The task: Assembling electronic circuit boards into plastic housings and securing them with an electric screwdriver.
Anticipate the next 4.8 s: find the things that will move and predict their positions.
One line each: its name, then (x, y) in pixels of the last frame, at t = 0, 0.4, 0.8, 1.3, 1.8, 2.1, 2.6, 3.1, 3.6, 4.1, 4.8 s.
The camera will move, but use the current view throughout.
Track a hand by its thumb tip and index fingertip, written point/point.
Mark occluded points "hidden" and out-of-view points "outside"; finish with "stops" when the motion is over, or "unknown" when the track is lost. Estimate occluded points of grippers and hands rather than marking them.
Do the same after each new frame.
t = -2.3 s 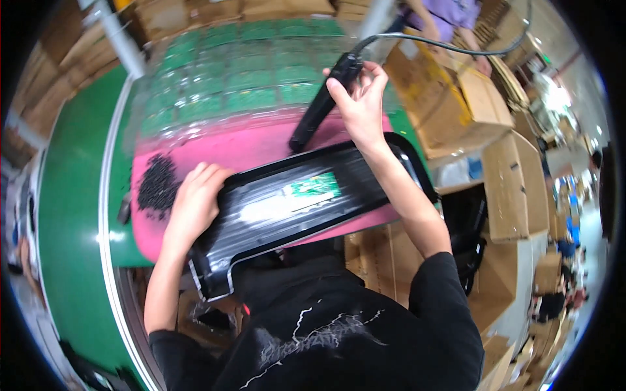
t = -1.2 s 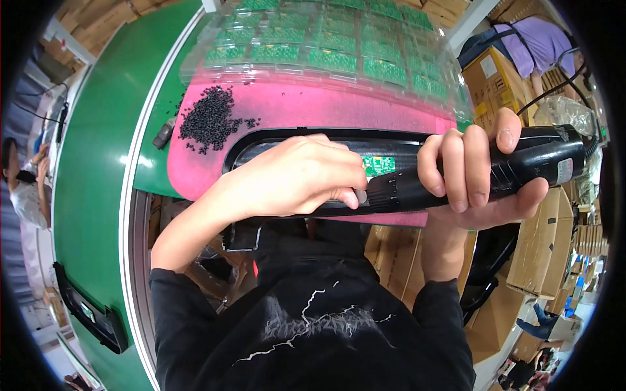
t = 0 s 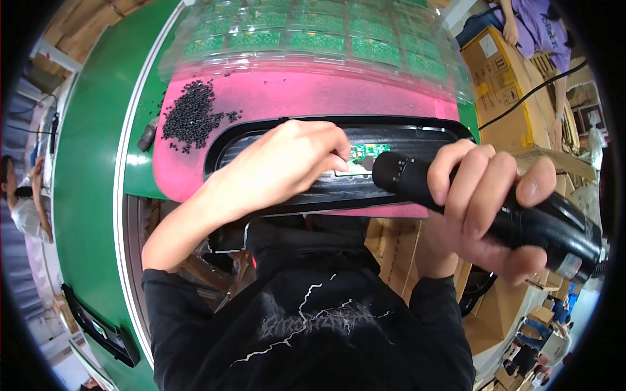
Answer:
black electric screwdriver: (484, 207) (467, 123) (460, 119) (451, 112) (444, 163) (427, 127) (408, 104) (414, 121) (435, 153) (436, 160) (468, 159)
left hand: (338, 162)/(338, 151) (326, 164)/(323, 154) (330, 175)/(327, 164) (329, 173)/(327, 164) (339, 170)/(335, 154) (330, 144)/(326, 136) (327, 128)/(315, 120) (330, 152)/(323, 135) (331, 165)/(328, 147) (335, 163)/(336, 155) (329, 178)/(329, 165)
right hand: (528, 293)/(533, 193) (449, 114)/(447, 96) (440, 111)/(439, 94) (428, 109)/(424, 90) (516, 201)/(469, 130) (443, 134)/(408, 95) (384, 106)/(378, 87) (398, 128)/(388, 94) (514, 187)/(464, 116) (501, 221)/(451, 132) (484, 196)/(432, 140)

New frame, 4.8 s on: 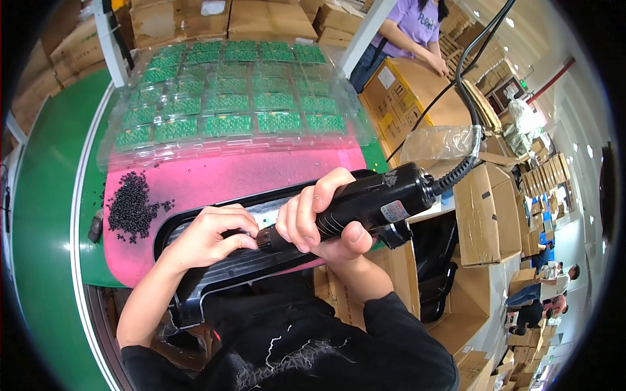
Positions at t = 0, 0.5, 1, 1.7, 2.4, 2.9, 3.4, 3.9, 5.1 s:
black electric screwdriver: (347, 207) (328, 203) (301, 187) (284, 191) (299, 204) (314, 207) (302, 206) (335, 222) (366, 217)
left hand: (256, 246)/(254, 236) (258, 243)/(251, 233) (247, 245)/(248, 229) (233, 210)/(222, 214) (241, 215)/(232, 212) (243, 215)/(241, 212) (279, 175)/(284, 161) (295, 162)/(283, 159) (267, 228)/(273, 210)
right hand: (365, 230)/(319, 201) (297, 225)/(291, 196) (268, 222)/(272, 195) (262, 219)/(268, 202) (263, 229)/(270, 212) (276, 229)/(277, 202) (259, 237)/(261, 211) (291, 247)/(295, 210) (406, 235)/(363, 187)

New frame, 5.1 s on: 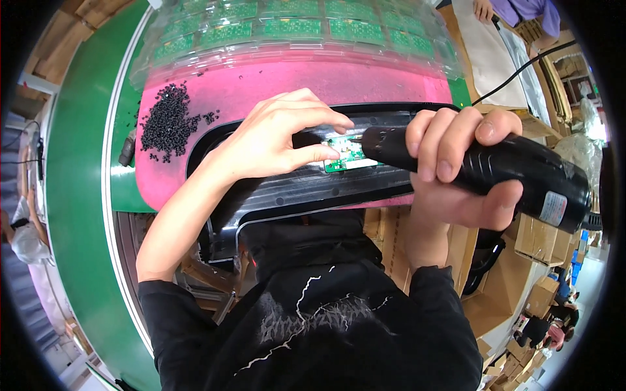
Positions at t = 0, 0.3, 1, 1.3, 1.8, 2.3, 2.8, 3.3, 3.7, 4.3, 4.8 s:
black electric screwdriver: (474, 166) (472, 135) (465, 102) (409, 60) (409, 68) stops
black plastic housing: (328, 168) (328, 168) (328, 168) (328, 168) (328, 168) (317, 144) (345, 145) (94, 162) (75, 280) hidden hidden
green circuit board: (349, 153) (349, 153) (349, 153) (349, 153) (349, 153) (342, 142) (363, 146) (88, 150) hidden hidden hidden
left hand: (332, 151)/(342, 129) (324, 146)/(333, 126) (328, 133)/(337, 117) (305, 136)/(317, 123) (222, 126)/(233, 111) (199, 189)/(203, 214) (217, 228)/(229, 219) (119, 310)/(108, 274) (97, 291)/(92, 272) (187, 161)/(200, 157) (324, 133)/(327, 141)
right hand: (525, 213)/(488, 125) (460, 127)/(451, 102) (470, 99)/(438, 79) (436, 56)/(430, 55) unknown

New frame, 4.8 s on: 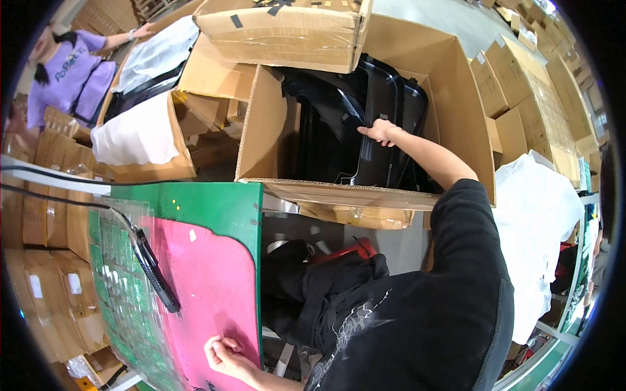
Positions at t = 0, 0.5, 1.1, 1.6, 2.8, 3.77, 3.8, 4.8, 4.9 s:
black plastic housing: (377, 122) (379, 109) (241, 124) (247, 289) (255, 287) (250, 304) stops
green circuit board: hidden hidden hidden hidden (118, 340) (199, 336) (200, 333) (230, 311) (231, 311)
left hand: (213, 340)/(219, 336) (220, 338)/(226, 335) outside outside outside (203, 361)/(180, 335) (206, 359)/(179, 334) (238, 346)/(214, 336) (238, 345)/(214, 336)
right hand: (357, 131)/(377, 139) (382, 96)/(382, 98) (373, 146)/(367, 148) (257, 305)/(245, 298) (121, 335)/(108, 337) (209, 337)/(170, 348) (211, 334)/(171, 344) (235, 303)/(207, 300) (235, 302)/(207, 300)

